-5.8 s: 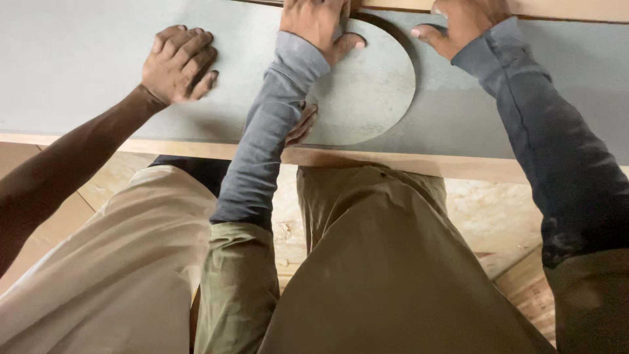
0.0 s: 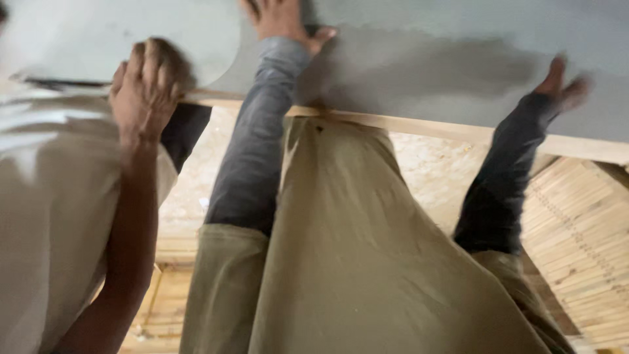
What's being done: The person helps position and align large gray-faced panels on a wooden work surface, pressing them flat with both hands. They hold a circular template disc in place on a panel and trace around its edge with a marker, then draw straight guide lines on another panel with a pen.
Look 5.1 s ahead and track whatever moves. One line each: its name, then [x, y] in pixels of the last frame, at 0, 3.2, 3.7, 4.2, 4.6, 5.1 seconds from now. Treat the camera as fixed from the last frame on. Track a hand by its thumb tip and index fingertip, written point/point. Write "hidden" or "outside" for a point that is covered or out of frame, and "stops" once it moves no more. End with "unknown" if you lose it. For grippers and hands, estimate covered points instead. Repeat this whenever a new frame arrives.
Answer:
light gray rounded template sheet: [118, 34] [118, 34] [118, 34] [48, 31] [37, 12] outside
gray panel with rounded end: [310, 74] hidden hidden [303, 37] outside outside
gray offcut with concave end: [491, 64] [408, 93] [427, 85] [445, 77] [458, 72] [472, 37]
right hand: [561, 31]/[614, 26] [461, 105]/[478, 113] unknown

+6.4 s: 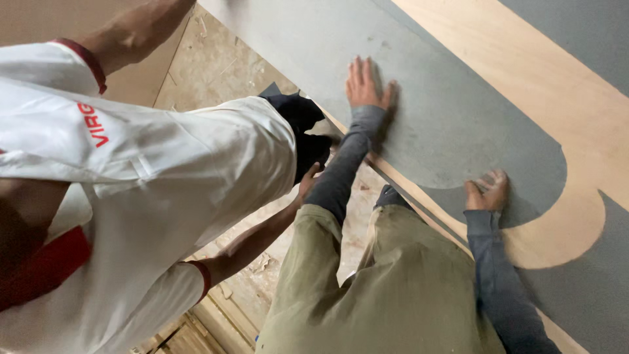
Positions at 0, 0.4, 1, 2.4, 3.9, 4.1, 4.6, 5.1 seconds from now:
red and white utility knife: hidden hidden [403, 109] [503, 210] [481, 285] [480, 282] [568, 292] [596, 301]
thin gray laminate strip: [418, 208] [418, 208] [418, 208] [418, 208] [391, 260] [402, 275] [374, 251] [394, 238]
left hand: [395, 80]/[365, 52] [309, 34]/[278, 4] [402, 115]/[406, 101] [427, 209]/[407, 179] [453, 292]/[442, 285] [464, 308]/[449, 299] [362, 249]/[351, 248] [242, 217]/[230, 210]
right hand: [469, 175]/[501, 160] [461, 213]/[484, 188] [457, 201]/[478, 183] [497, 226]/[508, 210] [475, 292]/[490, 286] [481, 290]/[492, 288] [562, 281]/[569, 280] [584, 291]/[575, 286]

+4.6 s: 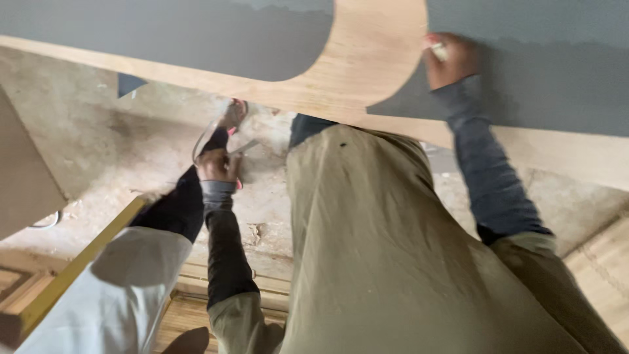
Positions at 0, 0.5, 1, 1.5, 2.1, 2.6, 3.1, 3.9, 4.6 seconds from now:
gray panel with rounded end: [177, 34] [177, 34] [177, 34] [209, 41] [224, 72] [264, 82] stops
red and white utility knife: [437, 49] [466, 38] [406, 50] outside outside [325, 2] [328, 2] [340, 13] [332, 3]
thin gray laminate strip: [200, 143] [180, 110] [180, 110] [180, 110] hidden hidden hidden hidden hidden
left hand: [238, 153]/[231, 161] [110, 206]/[84, 207] [276, 152]/[245, 140] outside [328, 21]/outside [338, 29]/[303, 7] [335, 21]/outside [332, 26]/[299, 11] [328, 29]/[298, 6]
right hand: [424, 41]/[432, 35] [451, 37]/[448, 40] [398, 48]/[401, 47] outside [331, 5]/outside [337, 12]/[345, 8] [340, 13]/[349, 10] [348, 28]/[361, 17] [341, 14]/[350, 9]

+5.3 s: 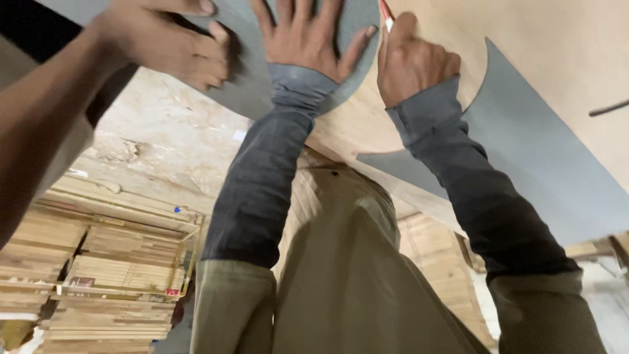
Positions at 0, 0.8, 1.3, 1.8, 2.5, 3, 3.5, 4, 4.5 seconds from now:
gray panel with rounded end: [246, 54] hidden hidden outside outside outside outside outside outside
red and white utility knife: [387, 18] [419, 2] outside [390, 18] [390, 10] [454, 118] [390, 144] [346, 97] [361, 85]
right hand: [385, 33]/[409, 22] outside outside [361, 10]/[372, 13] [369, 9]/[392, 1] [449, 90]/[446, 90] [387, 139]/[388, 122] [342, 100]/[338, 96] [355, 87]/[351, 87]

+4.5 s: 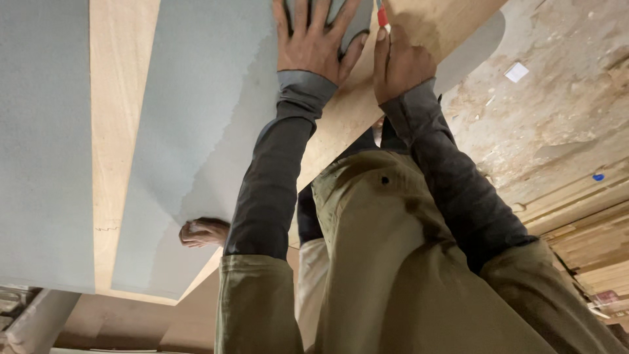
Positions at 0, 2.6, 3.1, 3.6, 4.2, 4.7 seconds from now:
gray panel with rounded end: [206, 128] [206, 128] [206, 128] [222, 133] [242, 140] [241, 148]
red and white utility knife: [383, 22] [378, 10] [410, 29] [442, 49] [428, 48] [418, 39]
right hand: [379, 34]/[387, 30] [365, 9]/outside [358, 12]/outside [416, 25]/[433, 26] [397, 24]/[407, 30] [399, 19]/[411, 29]

